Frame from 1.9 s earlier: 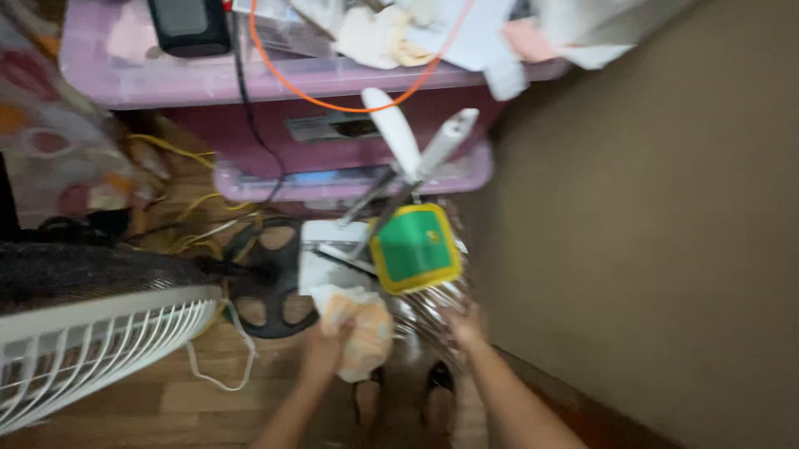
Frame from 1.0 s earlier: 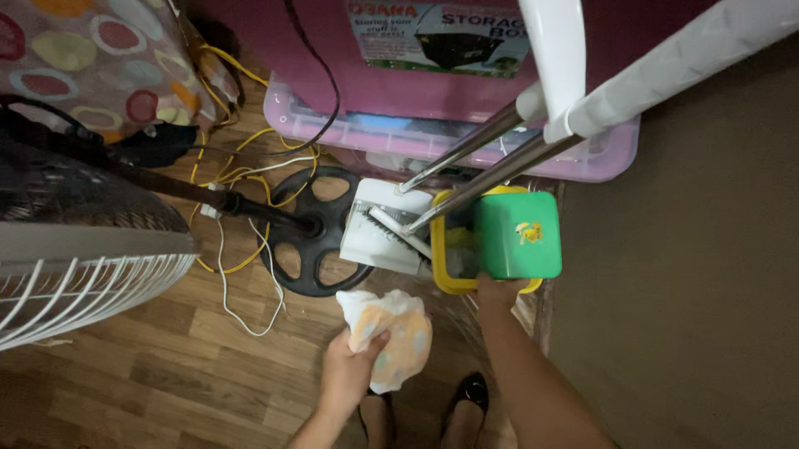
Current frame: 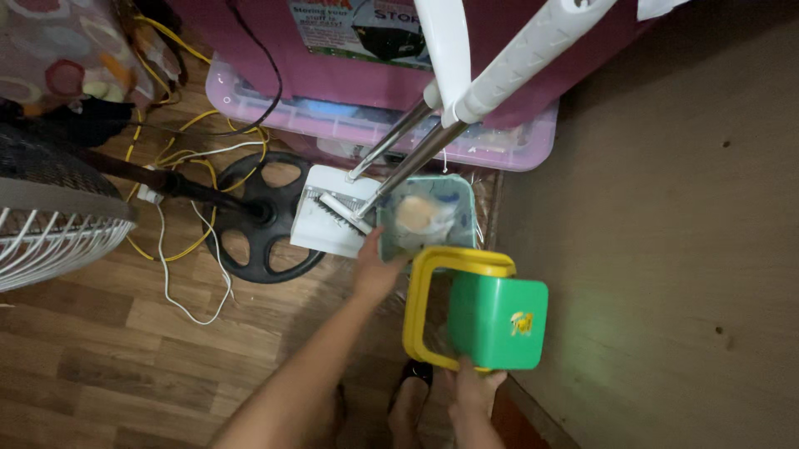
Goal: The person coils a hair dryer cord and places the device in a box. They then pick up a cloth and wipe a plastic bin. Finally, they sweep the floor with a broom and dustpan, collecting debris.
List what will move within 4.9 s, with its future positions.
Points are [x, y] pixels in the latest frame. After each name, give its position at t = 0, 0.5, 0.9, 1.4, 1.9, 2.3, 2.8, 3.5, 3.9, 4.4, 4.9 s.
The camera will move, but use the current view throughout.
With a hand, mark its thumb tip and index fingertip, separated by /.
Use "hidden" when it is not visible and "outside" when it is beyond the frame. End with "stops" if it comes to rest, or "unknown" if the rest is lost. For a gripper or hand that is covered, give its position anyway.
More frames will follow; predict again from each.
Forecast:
green and yellow swing bin lid: [477, 312] [446, 224] [442, 211] [304, 63] stops
curtain with colorful circles: [72, 52] [72, 52] [72, 52] [72, 52] [72, 52] [72, 52] [72, 52] [72, 52] outside outside outside
left hand: [407, 257]/[383, 227] [359, 301]/[341, 267] [338, 313]/[315, 274] [133, 351]/[71, 281] outside unknown
right hand: [465, 356]/[496, 359] [439, 259]/[476, 253] [428, 252]/[471, 249] [311, 282]/[361, 241] outside unknown

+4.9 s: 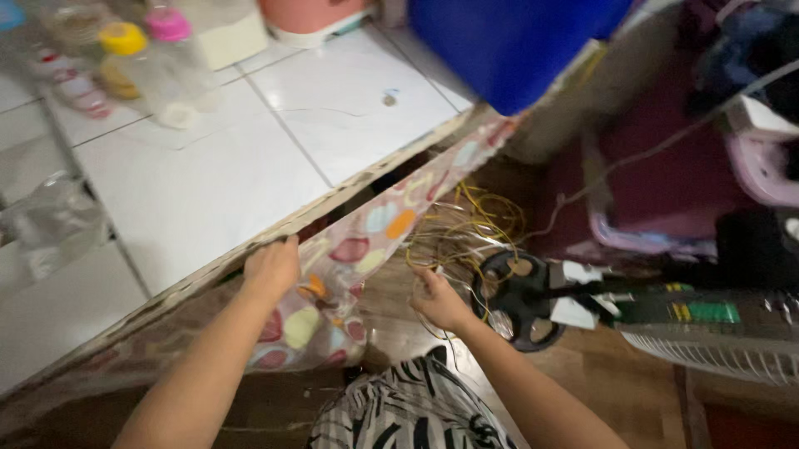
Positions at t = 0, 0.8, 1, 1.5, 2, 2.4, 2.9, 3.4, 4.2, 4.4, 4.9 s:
curtain with colorful circles: [343, 281] [387, 243] [449, 249] stops
bundle of yellow and white extension cords: [464, 243] [464, 243] [464, 243] [464, 243] [464, 243] [464, 243] [464, 243] [481, 308] [482, 304] [485, 310] [488, 311]
left hand: [295, 263]/[293, 249] [438, 281]/[444, 250] [450, 276]/[449, 253] [403, 230]/[391, 215] [435, 310]/[439, 298] [433, 310]/[434, 303] [437, 303]/[436, 297] [434, 311]/[433, 304] [461, 281]/[454, 274] [453, 277]/[450, 266] [436, 277]/[435, 270]
right hand: [411, 302]/[416, 271] [498, 344]/[522, 320] [502, 331]/[524, 313] [505, 337]/[530, 322] [481, 358]/[510, 351] [484, 367]/[513, 363] [474, 379]/[500, 361] [503, 361]/[520, 341] [501, 358]/[503, 356] [511, 360]/[509, 359] [515, 358]/[514, 359]

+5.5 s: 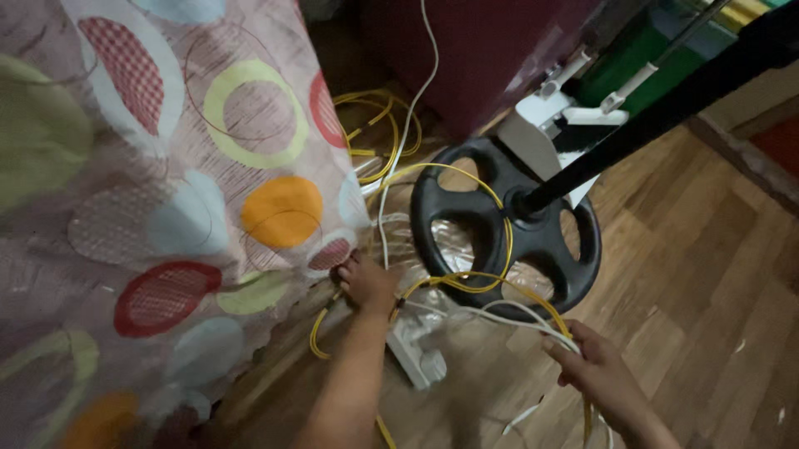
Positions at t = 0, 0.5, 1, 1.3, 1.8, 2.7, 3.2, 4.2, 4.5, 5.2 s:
curtain with colorful circles: [169, 212] [169, 212] [10, 96] hidden hidden hidden hidden hidden hidden hidden
bundle of yellow and white extension cords: [443, 287] [463, 322] [641, 195] hidden hidden hidden hidden hidden hidden hidden
left hand: [399, 271]/[354, 254] [424, 283]/[425, 285] [585, 244]/[537, 262] unknown
right hand: [547, 342]/[542, 337] [579, 338]/[572, 347] [548, 323]/[545, 241] unknown

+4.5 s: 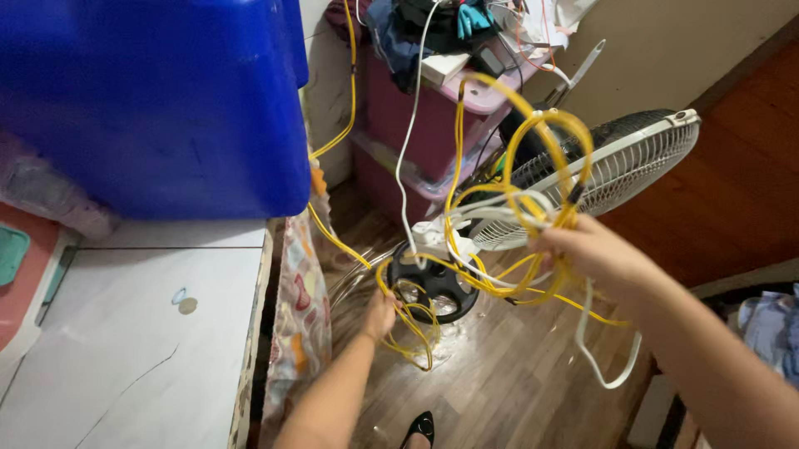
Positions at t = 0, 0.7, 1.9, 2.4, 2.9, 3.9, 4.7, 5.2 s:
bundle of yellow and white extension cords: [518, 231] [444, 297] [416, 156] [406, 25] outside outside outside outside
left hand: [392, 287]/[394, 291] [420, 190]/[425, 195] [435, 136]/[416, 134] outside outside outside outside outside
right hand: [537, 241]/[532, 241] [468, 268]/[448, 278] [403, 89]/[403, 97] outside outside outside outside outside

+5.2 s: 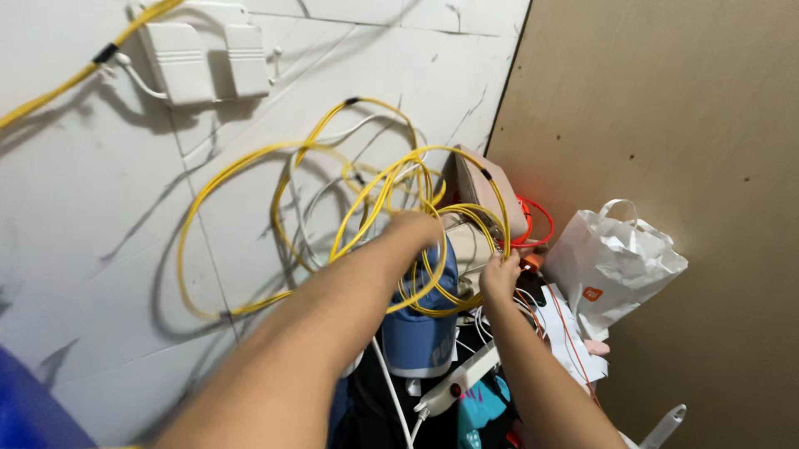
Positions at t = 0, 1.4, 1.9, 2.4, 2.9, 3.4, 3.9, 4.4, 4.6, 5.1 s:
bundle of yellow and white extension cords: [381, 218] [334, 288] [336, 299] [335, 287] [347, 259] [387, 223] [400, 211] [409, 219] [408, 232] [427, 272]
left hand: [452, 216]/[428, 219] [360, 281]/[327, 261] [359, 270]/[335, 252] [356, 268]/[331, 250] [353, 196]/[341, 179] [392, 162]/[382, 154] [381, 148]/[384, 140] [385, 161]/[387, 142] [396, 172]/[396, 151] [427, 180]/[418, 147]
right hand: [498, 251]/[515, 247] [430, 258]/[474, 221] [329, 391]/[324, 394] [240, 397]/[221, 381] [281, 326]/[261, 316] [372, 241]/[361, 227] [393, 221]/[377, 217] [444, 270]/[424, 260] [460, 278]/[473, 247] [473, 309]/[467, 285]

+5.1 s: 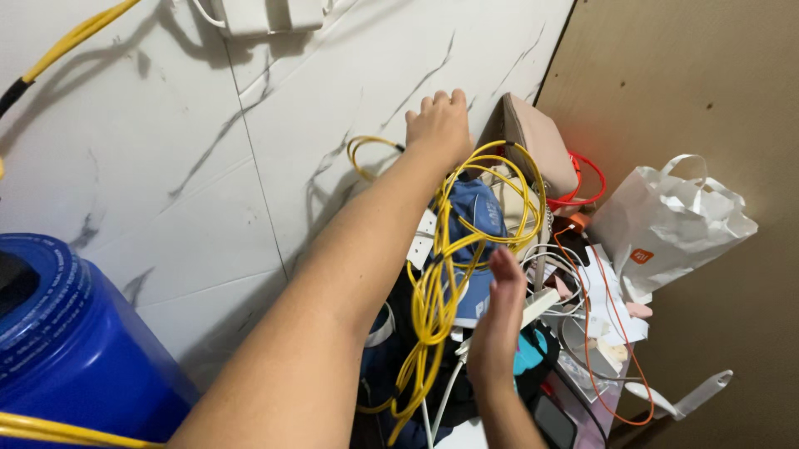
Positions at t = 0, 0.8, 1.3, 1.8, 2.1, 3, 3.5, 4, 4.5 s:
bundle of yellow and white extension cords: [456, 237] [469, 232] [453, 220] [461, 213] [459, 203] [477, 196] [476, 198] [470, 203] [485, 206]
left hand: [464, 138]/[455, 100] [468, 176]/[464, 157] [389, 286]/[390, 278] [382, 255]/[385, 252] [371, 230]/[372, 226] [406, 162]/[406, 161] [426, 165]/[424, 162] [395, 202]/[395, 206] [408, 133]/[401, 121]
right hand: [504, 281]/[499, 254] [468, 221]/[475, 198] [470, 232]/[487, 204] [475, 231]/[492, 205] [484, 212]/[491, 196] [489, 224]/[517, 207] [486, 213]/[525, 208] [476, 246]/[523, 223] [504, 254]/[547, 232]

